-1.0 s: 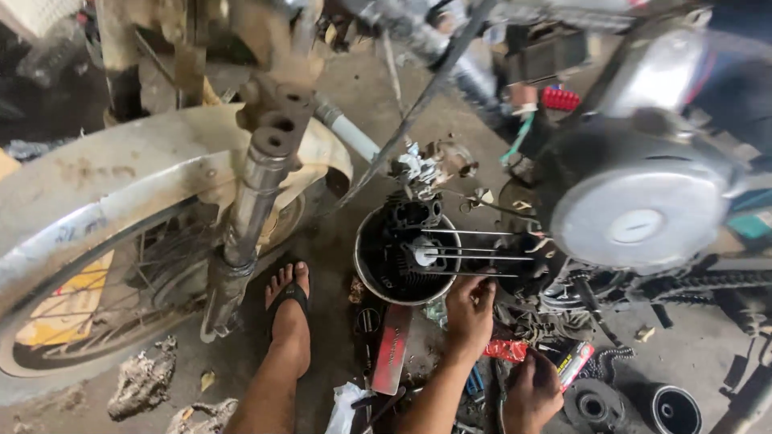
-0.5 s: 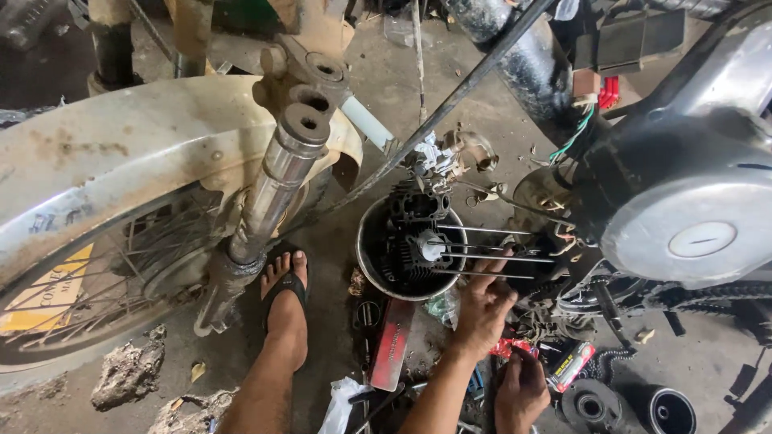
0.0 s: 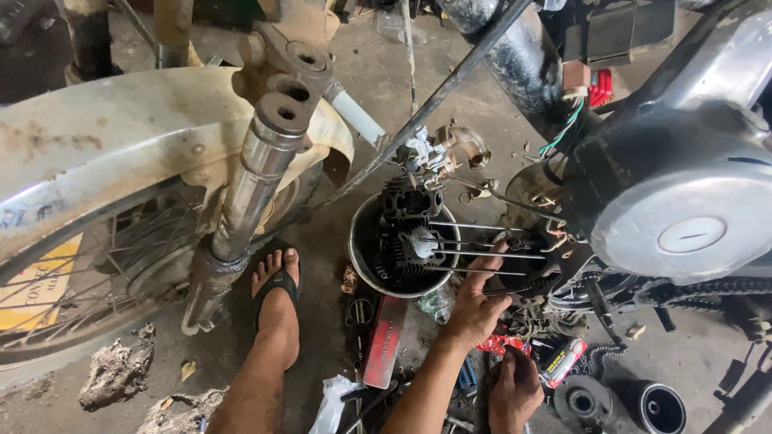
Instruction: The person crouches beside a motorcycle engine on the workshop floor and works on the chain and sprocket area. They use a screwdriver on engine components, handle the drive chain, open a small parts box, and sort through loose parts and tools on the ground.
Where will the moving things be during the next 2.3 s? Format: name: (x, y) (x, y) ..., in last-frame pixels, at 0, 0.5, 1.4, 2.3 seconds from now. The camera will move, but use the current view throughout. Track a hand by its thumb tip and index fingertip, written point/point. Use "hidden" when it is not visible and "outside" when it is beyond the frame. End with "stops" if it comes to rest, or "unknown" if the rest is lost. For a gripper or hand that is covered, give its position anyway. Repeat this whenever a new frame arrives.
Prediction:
dark metal timing chain: (521, 287) (523, 291) (528, 278) (473, 256)
left hand: (507, 296)/(505, 251) (511, 304)/(506, 247) (510, 298)/(495, 252) (437, 267)/(439, 257)
right hand: (509, 354)/(508, 350) (514, 357)/(511, 352) (519, 356)/(518, 352) (462, 403)/(458, 399)

